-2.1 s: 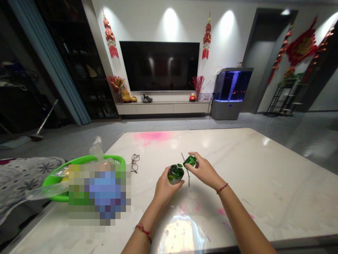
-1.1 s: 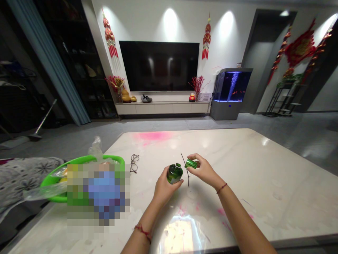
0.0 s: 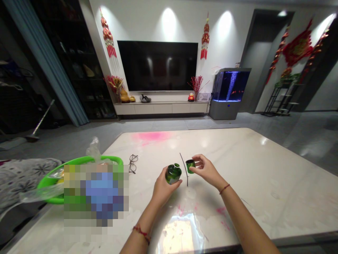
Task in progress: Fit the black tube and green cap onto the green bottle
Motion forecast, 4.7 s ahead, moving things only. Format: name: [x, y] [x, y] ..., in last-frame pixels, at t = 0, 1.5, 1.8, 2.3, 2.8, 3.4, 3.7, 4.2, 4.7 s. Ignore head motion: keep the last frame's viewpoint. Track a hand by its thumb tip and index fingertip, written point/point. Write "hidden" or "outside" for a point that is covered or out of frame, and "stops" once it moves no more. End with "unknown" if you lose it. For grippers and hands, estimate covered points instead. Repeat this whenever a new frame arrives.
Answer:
dark green glass bottle: [173, 174] [173, 173] [174, 174] [176, 175] [177, 175] [178, 179] [178, 180] [174, 176] [173, 176]
green cap: [191, 166] [206, 172] stops
left hand: [180, 180]/[173, 168] [180, 180]/[173, 168] [180, 180]/[173, 168] [183, 182]/[176, 169] [184, 183]/[178, 170] [183, 183]/[178, 170] [174, 173]/[179, 177] [170, 171]/[174, 173] [168, 171]/[173, 173]
right hand: [191, 168]/[192, 160] [204, 172]/[205, 163] [199, 166]/[198, 161] [186, 170]/[185, 165] [177, 173]/[178, 169] [177, 174]/[177, 168] [176, 173]/[177, 169] [175, 180]/[176, 164] [172, 183]/[174, 168]

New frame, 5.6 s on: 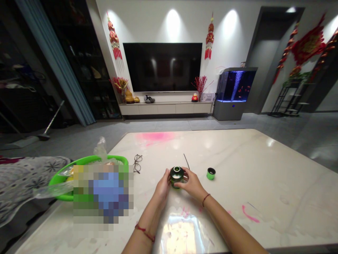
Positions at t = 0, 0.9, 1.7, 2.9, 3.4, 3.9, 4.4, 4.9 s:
thin black tube: [187, 163] [187, 163] [187, 163] [185, 170] stops
thin translucent white stick: hidden hidden hidden [187, 170] [188, 170] [187, 164] [187, 159] [187, 161]
left hand: [169, 169]/[176, 169] [166, 167]/[174, 167] [168, 169]/[166, 168] [183, 180]/[176, 167] [181, 178]/[176, 165] [181, 178]/[175, 165] [184, 176]/[175, 167] [186, 179]/[178, 167]
right hand: [175, 185]/[177, 170] [176, 187]/[178, 171] [194, 172]/[190, 172] [195, 175]/[195, 176] [196, 171]/[195, 172] [195, 161]/[193, 161] [196, 156]/[196, 155] [195, 156]/[192, 154]

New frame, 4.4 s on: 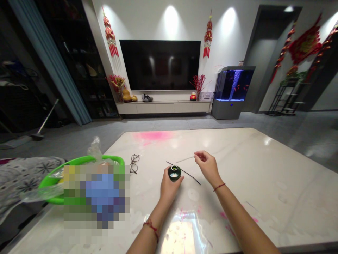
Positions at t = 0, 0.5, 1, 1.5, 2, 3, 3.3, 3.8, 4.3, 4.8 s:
thin black tube: [184, 171] [184, 171] [184, 171] [184, 171] [184, 171] [184, 171] [184, 171] [184, 172] [182, 163] [190, 152]
thin translucent white stick: [185, 159] [185, 161] [186, 162] [180, 169] hidden hidden hidden hidden hidden hidden
left hand: [182, 176]/[173, 167] [184, 179]/[176, 167] [187, 182]/[180, 169] [188, 182]/[180, 168] [187, 182]/[179, 168] [187, 182]/[179, 169] [186, 181]/[178, 169] [184, 181]/[176, 169] [184, 181]/[176, 169] [183, 179]/[172, 166]
right hand: [195, 155]/[194, 155] [193, 155]/[190, 154] [193, 157]/[189, 155] [182, 167]/[178, 166] [180, 170]/[175, 169] [191, 161]/[187, 159] [192, 175]/[192, 173] [195, 176]/[193, 179] [190, 173]/[189, 175] [188, 165]/[187, 166]

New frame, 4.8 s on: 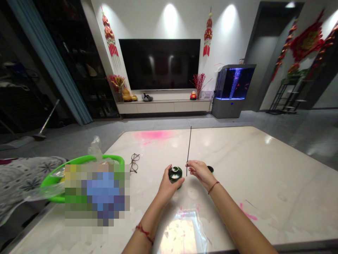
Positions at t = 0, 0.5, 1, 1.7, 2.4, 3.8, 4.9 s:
thin black tube: [189, 151] [179, 161] [182, 175] [188, 182] [190, 170] [190, 150] [181, 156]
left hand: [182, 177]/[172, 165] [172, 170]/[168, 164] [157, 174]/[164, 158] [165, 170]/[169, 166] [166, 169]/[168, 164] [178, 176]/[173, 168] [180, 177]/[174, 167]
right hand: [187, 163]/[186, 165] [184, 174]/[185, 176] [194, 185]/[192, 186] [199, 187]/[196, 188] [199, 172]/[197, 171] [185, 157]/[184, 157] [179, 163]/[178, 165]

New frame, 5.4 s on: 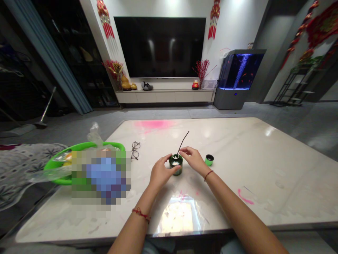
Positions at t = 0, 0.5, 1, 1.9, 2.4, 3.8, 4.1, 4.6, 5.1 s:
dark green glass bottle: [176, 164] [176, 165] [176, 164] [177, 161] [177, 160] [176, 149] [175, 146] stops
thin black tube: [182, 143] [182, 142] [182, 142] [185, 140] [186, 140] [185, 134] [182, 133] stops
left hand: [179, 166]/[172, 155] [174, 173]/[174, 161] [174, 173]/[175, 161] [172, 166]/[172, 156] [166, 161]/[165, 155] [161, 160]/[164, 159] [162, 163]/[165, 162] [166, 169]/[168, 165] [166, 171]/[167, 165]
right hand: [181, 153]/[179, 152] [180, 173]/[179, 160] [177, 174]/[177, 163] [175, 171]/[177, 156] [174, 170]/[173, 156] [173, 158]/[175, 147] [171, 153]/[176, 146] stops

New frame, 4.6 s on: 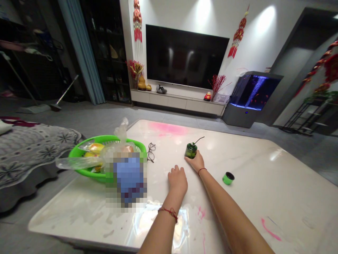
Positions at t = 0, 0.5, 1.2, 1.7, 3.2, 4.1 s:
dark green glass bottle: [191, 151] [191, 150] [190, 145] stops
thin black tube: [199, 139] [198, 139] [195, 134] [194, 133] stops
right hand: [186, 157]/[192, 152] [187, 158]/[191, 152] [186, 153]/[192, 148] [186, 151]/[191, 147] stops

